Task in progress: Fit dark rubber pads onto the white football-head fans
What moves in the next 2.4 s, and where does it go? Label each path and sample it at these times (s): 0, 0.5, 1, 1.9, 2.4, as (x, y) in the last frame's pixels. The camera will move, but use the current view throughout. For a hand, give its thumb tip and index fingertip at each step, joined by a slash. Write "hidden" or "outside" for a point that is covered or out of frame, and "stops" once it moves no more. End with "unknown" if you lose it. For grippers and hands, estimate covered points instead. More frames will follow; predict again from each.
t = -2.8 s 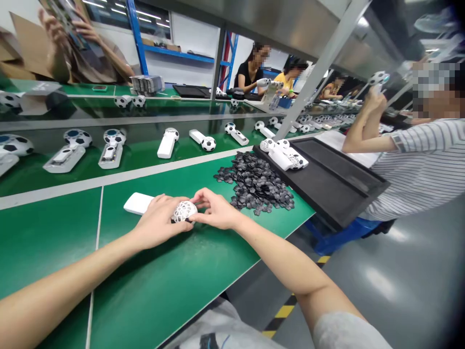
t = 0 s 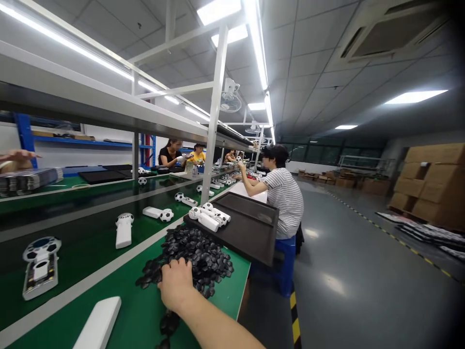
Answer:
right hand: (159, 288)/(163, 272) (163, 309)/(162, 285) (152, 304)/(151, 293) outside outside

